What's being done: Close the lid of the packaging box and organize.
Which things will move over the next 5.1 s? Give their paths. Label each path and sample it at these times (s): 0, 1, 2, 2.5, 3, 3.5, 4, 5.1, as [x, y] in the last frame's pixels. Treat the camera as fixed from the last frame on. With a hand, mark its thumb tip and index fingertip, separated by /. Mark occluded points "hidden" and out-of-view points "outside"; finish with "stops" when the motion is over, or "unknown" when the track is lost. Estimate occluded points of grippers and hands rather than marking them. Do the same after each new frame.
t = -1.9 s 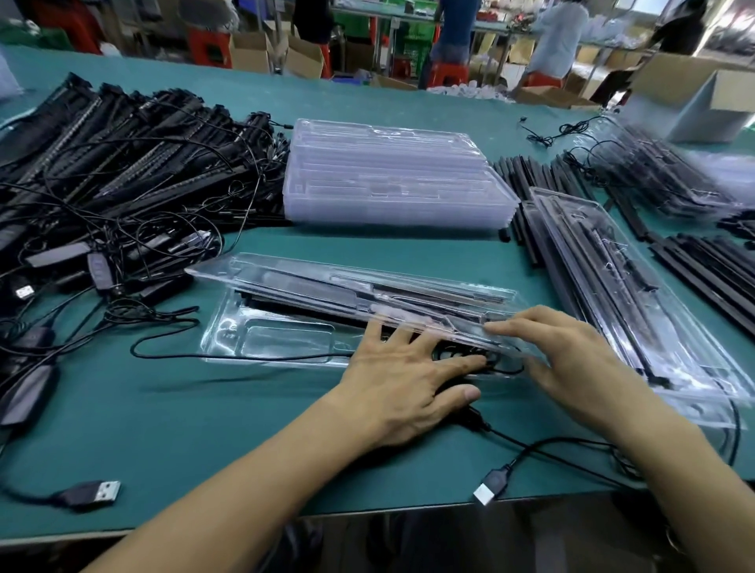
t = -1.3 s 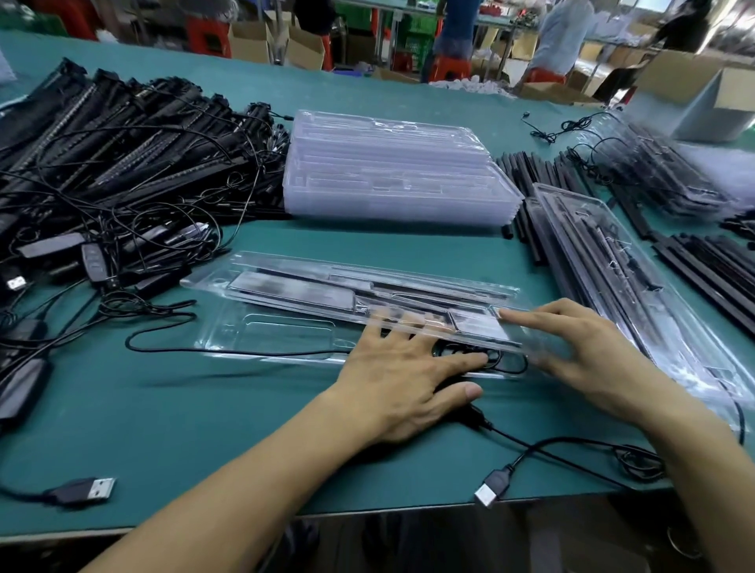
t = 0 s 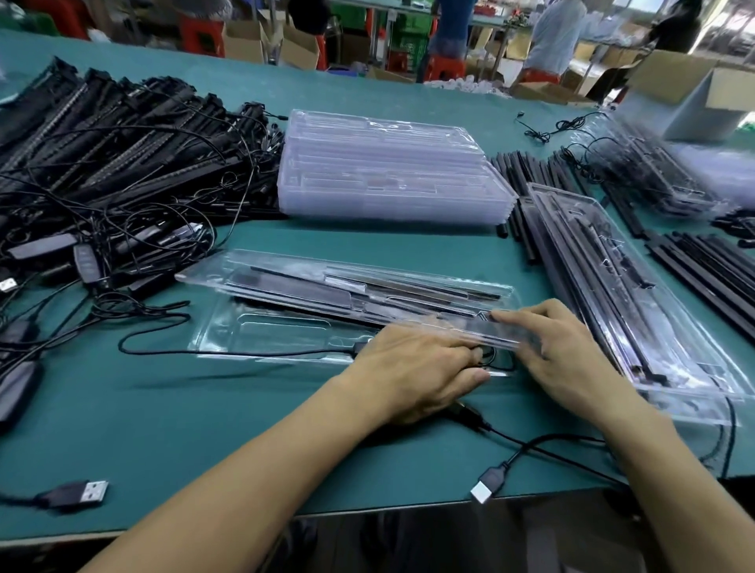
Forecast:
clear plastic clamshell pack with black lamp and USB cable: [357, 310] [368, 317] [382, 320] [381, 318] [377, 319] [371, 320] stops
left hand: [489, 366]/[472, 358] [330, 371]/[346, 356] [284, 372]/[265, 328] [387, 366]/[374, 332] [386, 364]/[374, 335] [381, 368]/[367, 339] [385, 366]/[373, 338] [382, 367]/[365, 340]
right hand: [512, 342]/[490, 314] [479, 361]/[473, 319] [397, 369]/[419, 356] [380, 371]/[380, 329] [386, 360]/[375, 346] [379, 342]/[395, 319] [383, 339]/[391, 316] [374, 345]/[394, 315]

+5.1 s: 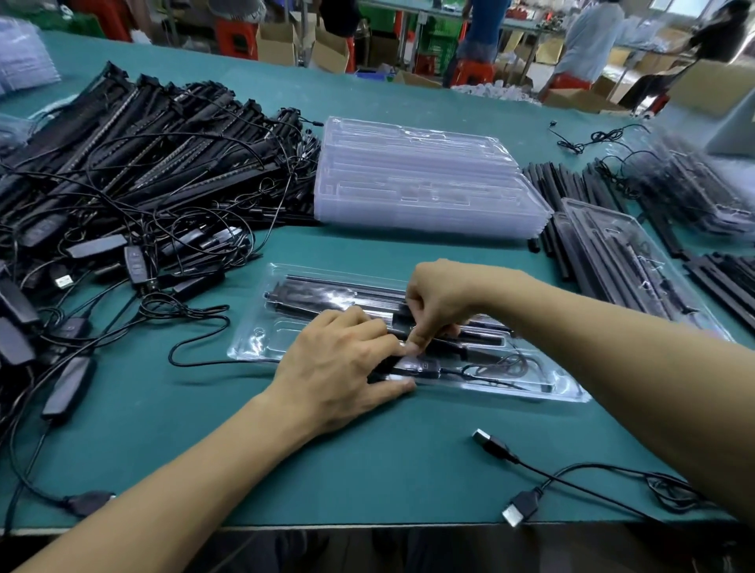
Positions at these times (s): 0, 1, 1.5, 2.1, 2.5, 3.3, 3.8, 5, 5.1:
clear plastic clamshell pack with black lamp and USB cable: [403, 331] [377, 313] [375, 312] [379, 312] [379, 311] [471, 236] [493, 209] [609, 246] [596, 248]
left hand: [414, 380]/[397, 352] [498, 360]/[493, 334] [502, 361]/[500, 346] [514, 369]/[513, 344] [486, 375]/[495, 344] [356, 230]/[298, 182] [409, 242]/[382, 236] [402, 260]/[409, 293] [398, 259]/[407, 291]
right hand: [405, 357]/[426, 328] [525, 353]/[546, 335] [527, 355]/[544, 338] [527, 359]/[536, 324] [526, 353]/[533, 317] [646, 212]/[630, 217] [425, 270]/[433, 270] [487, 261]/[490, 256] [484, 265]/[483, 262]

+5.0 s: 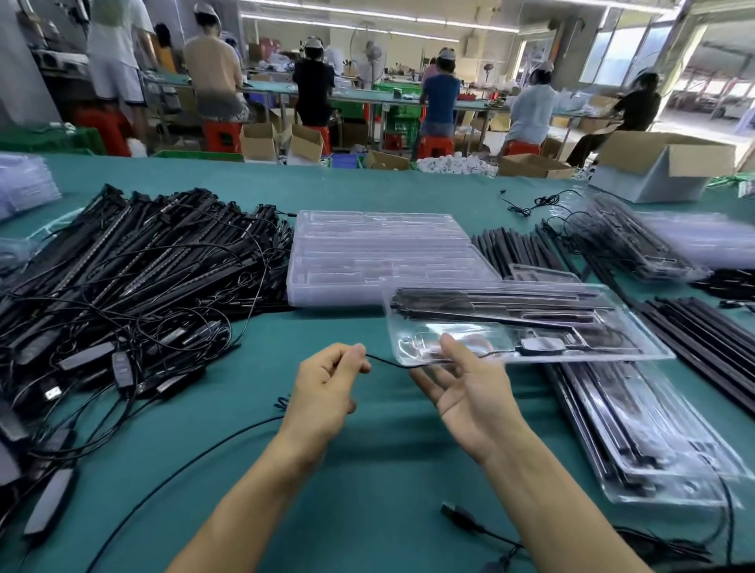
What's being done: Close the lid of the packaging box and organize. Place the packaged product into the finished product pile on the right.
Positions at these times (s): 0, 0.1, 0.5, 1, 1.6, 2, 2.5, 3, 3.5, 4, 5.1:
clear plastic clamshell pack with black lamp and USB cable: [519, 323] [510, 324] [511, 305] [598, 278] [587, 348] [580, 363] [423, 284] stops
left hand: [359, 344]/[366, 374] [355, 343]/[365, 372] [361, 361]/[363, 375] [360, 443]/[339, 427] [389, 478]/[365, 457] [503, 510]/[487, 495] [344, 315]/[346, 310] [305, 287]/[292, 273] [294, 289]/[295, 276] [285, 308]/[297, 282] [290, 284]/[287, 277]
right hand: [432, 337]/[440, 329] [430, 341]/[435, 335] [467, 337]/[472, 326] [653, 304]/[628, 305] [641, 361]/[642, 367] [569, 323]/[580, 301] [353, 281]/[354, 273] [317, 282]/[324, 281] [306, 282]/[312, 287] [291, 281]/[302, 292] [299, 274]/[305, 281]

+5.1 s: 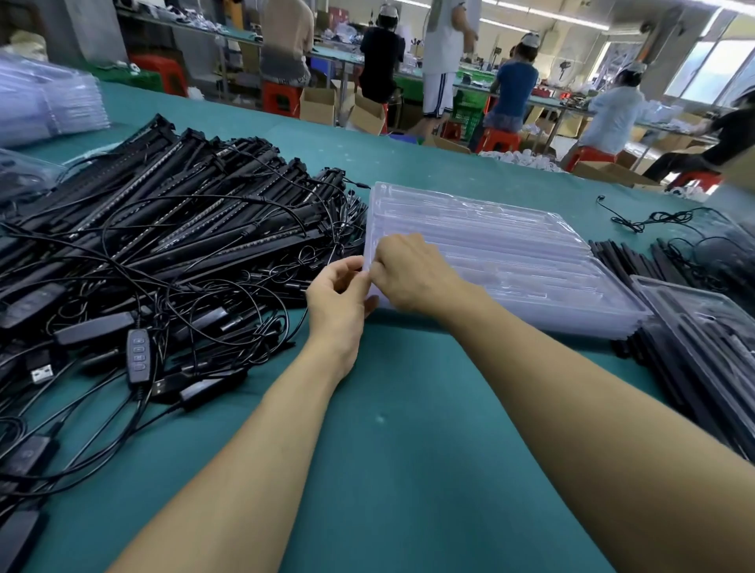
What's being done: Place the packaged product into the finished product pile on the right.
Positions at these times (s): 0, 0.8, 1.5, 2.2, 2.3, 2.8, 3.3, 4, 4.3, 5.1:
empty clear plastic clamshell box: [493, 252] [496, 254] [496, 254] [499, 252] [500, 251] [497, 252] [498, 251] [574, 122] [573, 137] [532, 198]
left hand: [368, 272]/[366, 263] [378, 262]/[390, 280] [371, 273]/[367, 279] [369, 276]/[384, 271] [370, 272]/[386, 273] [413, 304]/[401, 288] [428, 300]/[405, 295] [427, 301]/[400, 301] [426, 302]/[400, 300] [455, 253]/[406, 213]
right hand: [384, 262]/[394, 272] [387, 256]/[396, 274] [390, 257]/[397, 273] [393, 246]/[390, 238] [383, 288]/[382, 261] [397, 246]/[404, 255] [453, 281]/[438, 258] [540, 60]/[516, 63] [536, 66]/[519, 67] [497, 154]/[496, 163]

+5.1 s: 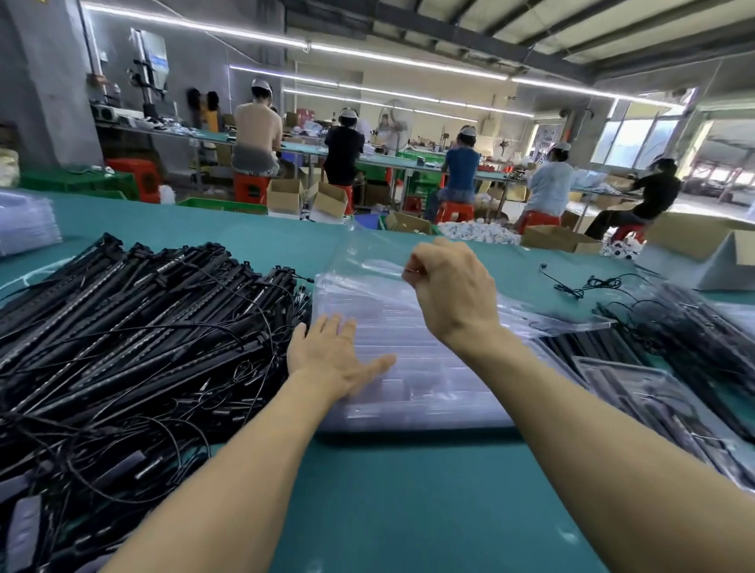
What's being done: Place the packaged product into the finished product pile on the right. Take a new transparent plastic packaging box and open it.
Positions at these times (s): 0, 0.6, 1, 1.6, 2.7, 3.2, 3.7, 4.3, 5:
empty clear plastic clamshell box: [454, 301] [545, 177] [434, 328] [377, 539] [393, 547] [402, 530] outside outside [377, 537]
black strip: hidden hidden hidden hidden hidden [688, 521] outside [389, 551] [365, 541]
left hand: [395, 353]/[349, 312] [387, 360]/[349, 318] [312, 309]/[329, 326] [191, 545]/[194, 465] [250, 471]/[191, 409] [257, 459]/[208, 417] [370, 512]/[353, 564] outside/[381, 558] [161, 499]/[179, 485]
right hand: [414, 267]/[415, 274] [530, 117]/[527, 115] [407, 279]/[395, 282] [497, 448]/[484, 457] [623, 506]/[607, 497] outside outside [476, 558]/[460, 504] [508, 556]/[472, 521]

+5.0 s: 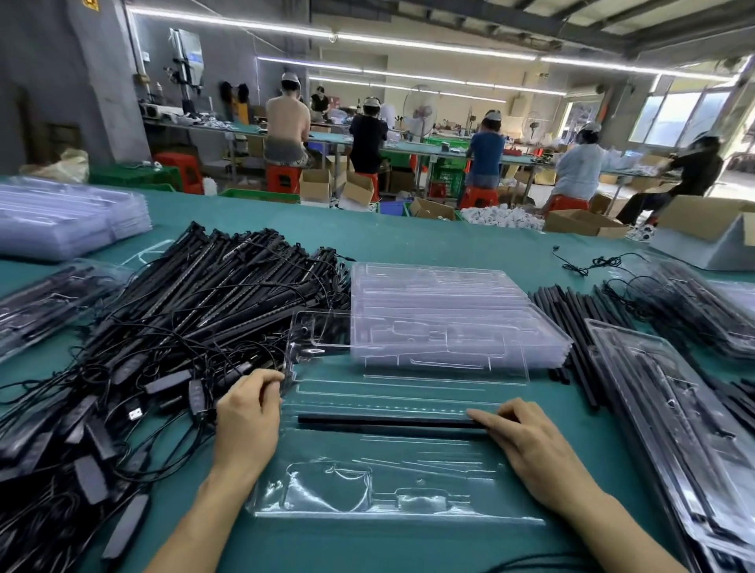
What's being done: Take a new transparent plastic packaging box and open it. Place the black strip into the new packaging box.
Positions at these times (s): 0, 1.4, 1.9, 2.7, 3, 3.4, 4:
black LED bar lamp with cable: hidden hidden hidden [260, 318] [261, 315] [257, 304] [245, 338]
left hand: [269, 385]/[279, 379] [309, 411]/[292, 403] [291, 386]/[280, 393] [248, 320]/[229, 314] [262, 323]/[243, 307] [246, 297]/[233, 303] [233, 323]/[204, 319]
right hand: [490, 432]/[467, 412] [482, 444]/[479, 427] [485, 447]/[474, 429] [488, 445]/[474, 424] [488, 443]/[473, 424] [488, 440]/[473, 423] [496, 446]/[483, 424]

